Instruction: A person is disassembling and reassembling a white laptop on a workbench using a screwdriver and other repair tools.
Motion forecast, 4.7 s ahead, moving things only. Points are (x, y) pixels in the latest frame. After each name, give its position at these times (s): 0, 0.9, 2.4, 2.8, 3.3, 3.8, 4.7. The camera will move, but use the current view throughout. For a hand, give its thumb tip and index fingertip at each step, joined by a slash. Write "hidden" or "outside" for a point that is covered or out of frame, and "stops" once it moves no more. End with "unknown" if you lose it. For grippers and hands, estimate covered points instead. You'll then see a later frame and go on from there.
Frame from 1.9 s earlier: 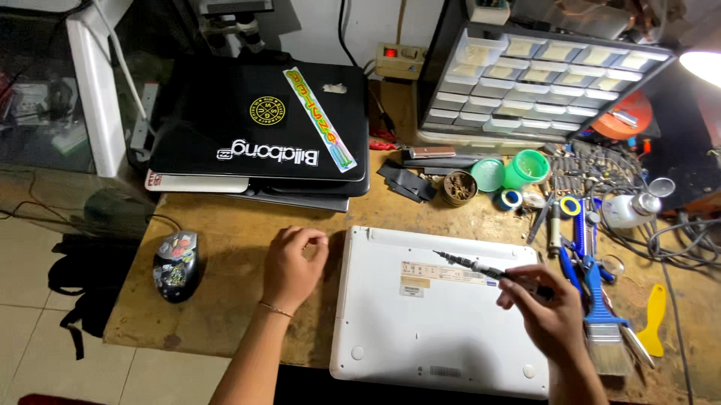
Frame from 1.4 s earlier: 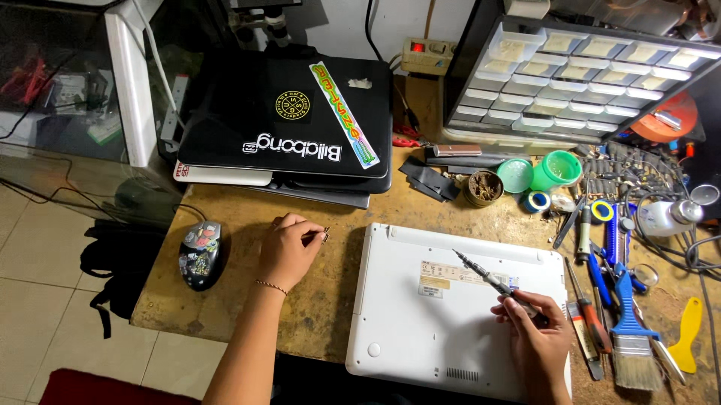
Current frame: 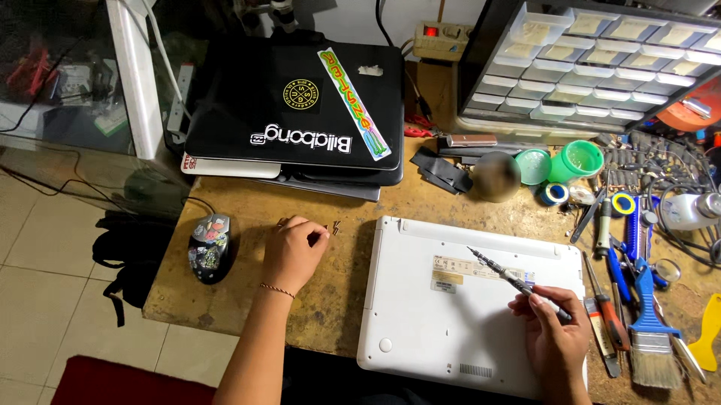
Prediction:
black and silver precision screwdriver: (519, 285) (520, 282) (520, 281) (519, 280) (448, 247) stops
left hand: (323, 234)/(324, 241) (310, 221)/(315, 218) (326, 227)/(327, 229) (322, 230)/(324, 229) stops
right hand: (535, 298)/(535, 293) (534, 293)/(534, 288) (535, 291)/(534, 287) (535, 291)/(534, 287) (463, 259)/(464, 255) stops

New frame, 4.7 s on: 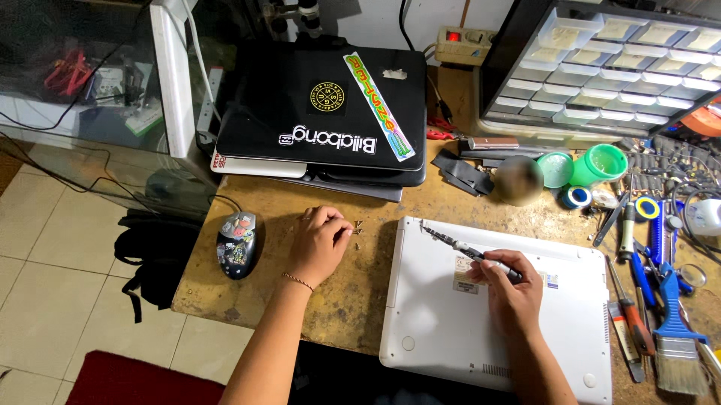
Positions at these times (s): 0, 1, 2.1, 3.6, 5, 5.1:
black and silver precision screwdriver: (472, 253) (471, 253) (471, 253) (499, 247) stops
left hand: (348, 230)/(347, 232) (346, 231)/(345, 233) (345, 231)/(349, 231) (346, 219)/(351, 211) (354, 229)/(351, 236) (353, 230)/(351, 236)
right hand: (485, 262)/(485, 257) (485, 262)/(486, 257) (485, 261)/(485, 256) (513, 258)/(516, 255) stops

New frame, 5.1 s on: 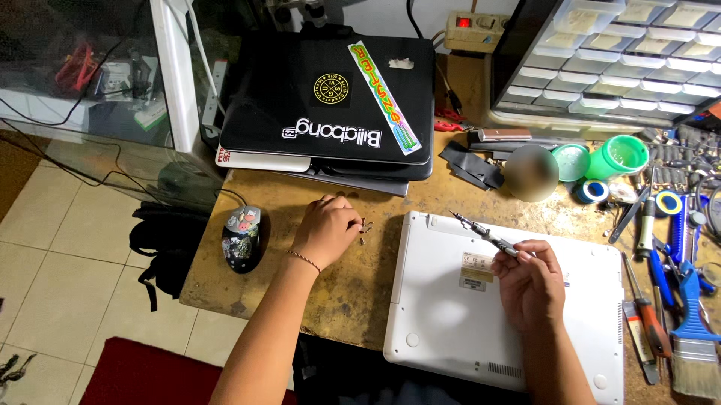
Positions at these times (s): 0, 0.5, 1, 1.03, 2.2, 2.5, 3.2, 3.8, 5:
black and silver precision screwdriver: (502, 245) (504, 244) (486, 321) (487, 322) (493, 312) (490, 309) (495, 320) (489, 334) (454, 317)
tiny screw: hidden hidden hidden hidden hidden hidden (420, 303) (422, 319) (406, 314)
left hand: (357, 225)/(356, 230) (355, 251)/(352, 252) (417, 316)/(420, 312) (419, 317)/(422, 313) (372, 249)/(376, 232) (371, 242)/(372, 247) (409, 297)/(413, 307) (416, 316)/(416, 323) (396, 322)/(402, 314)
right hand: (521, 256)/(521, 250) (514, 268)/(520, 255) (491, 326)/(519, 325) (493, 327)/(521, 326) (503, 316)/(525, 317) (502, 312)/(523, 314) (505, 327)/(538, 328) (494, 340)/(515, 330) (443, 321)/(455, 315)

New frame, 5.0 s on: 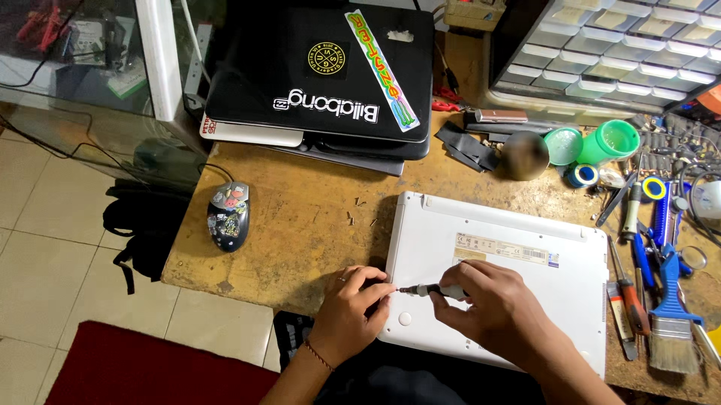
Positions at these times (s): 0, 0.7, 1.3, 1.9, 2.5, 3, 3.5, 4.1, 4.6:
black and silver precision screwdriver: (446, 291) (409, 293) (404, 292) hidden hidden (409, 283) (408, 288) stops
left hand: (386, 298)/(393, 290) (404, 308)/(391, 260) (413, 304)/(375, 256) (424, 318)/(400, 260) (408, 302)/(391, 249) (405, 291)/(405, 257) (372, 229)/(371, 211) (352, 192)/(349, 192) (342, 250)/(343, 241)
right hand: (435, 296)/(447, 290) (425, 304)/(426, 298) (415, 308)/(428, 294) (408, 294)/(427, 282) (416, 286)/(426, 275) (418, 294)/(418, 266) (410, 288)/(424, 276) (414, 290)/(424, 288) (421, 291)/(428, 295)

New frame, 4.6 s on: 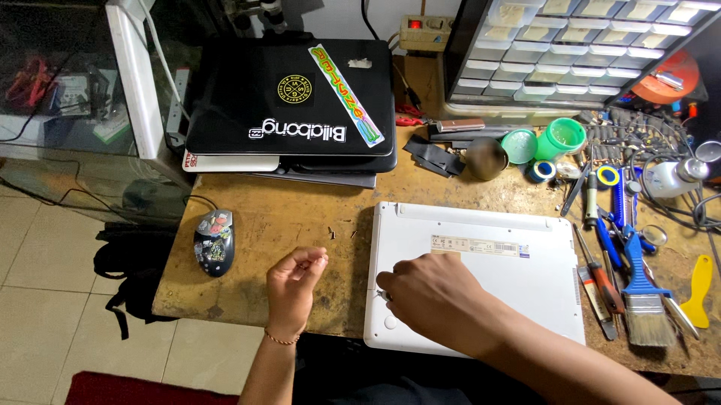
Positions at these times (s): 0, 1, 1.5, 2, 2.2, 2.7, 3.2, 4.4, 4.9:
black and silver precision screwdriver: (384, 294) (507, 318) (502, 320) (514, 327) (519, 330) (541, 345) (580, 366) (652, 332) (641, 326)
tiny screw: hidden (445, 309) (443, 316) (450, 321) (454, 322) (478, 327) (517, 341) (578, 316) hidden
left hand: (323, 263)/(323, 254) (443, 317)/(438, 311) (439, 324)/(437, 318) (447, 329)/(444, 323) (451, 330)/(448, 325) (474, 332)/(472, 327) (511, 344)/(514, 340) (550, 338)/(567, 318) (569, 332)/(585, 298)
right hand: (398, 292)/(405, 296) (517, 320)/(534, 323) (514, 324)/(533, 324) (524, 331)/(547, 331) (528, 334)/(551, 334) (554, 352)/(581, 353) (594, 378)/(620, 380) (645, 332)/(668, 334) (623, 321)/(647, 318)

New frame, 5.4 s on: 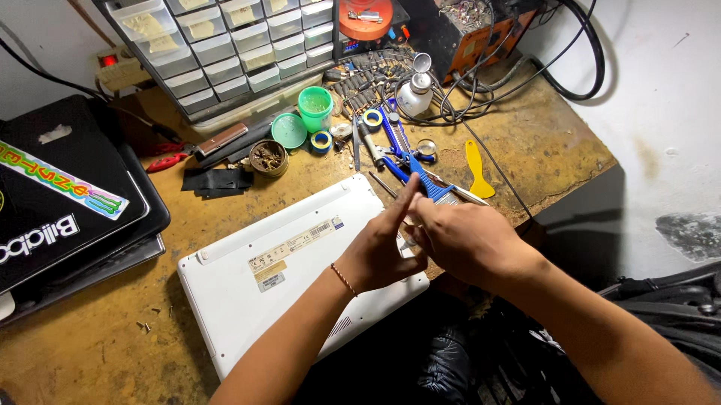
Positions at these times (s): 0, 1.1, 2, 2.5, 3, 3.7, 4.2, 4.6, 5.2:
black and silver precision screwdriver: hidden hidden (418, 243) (413, 223) (361, 214) (361, 224) (301, 306) (302, 306) (303, 318)
white laptop: (302, 277) (302, 277) (302, 277) (303, 271) (284, 262) stops
tiny screw: hidden hidden hidden hidden hidden hidden (237, 340) (240, 339) (243, 360)
left hand: (423, 246)/(416, 176) (414, 246)/(419, 181) (335, 379)/(306, 294) (323, 360)/(304, 301) (212, 323)/(203, 317) (165, 321)/(166, 319) (242, 345)/(233, 346) (241, 347)/(237, 340) (242, 369)/(241, 355)
right hand: (418, 233)/(425, 223) (418, 230)/(432, 223) (413, 250)/(406, 199) (420, 227)/(434, 222) (376, 212)/(380, 210) (365, 229)/(374, 224) (309, 307)/(322, 296) (310, 306)/(325, 296) (308, 317)/(320, 305)

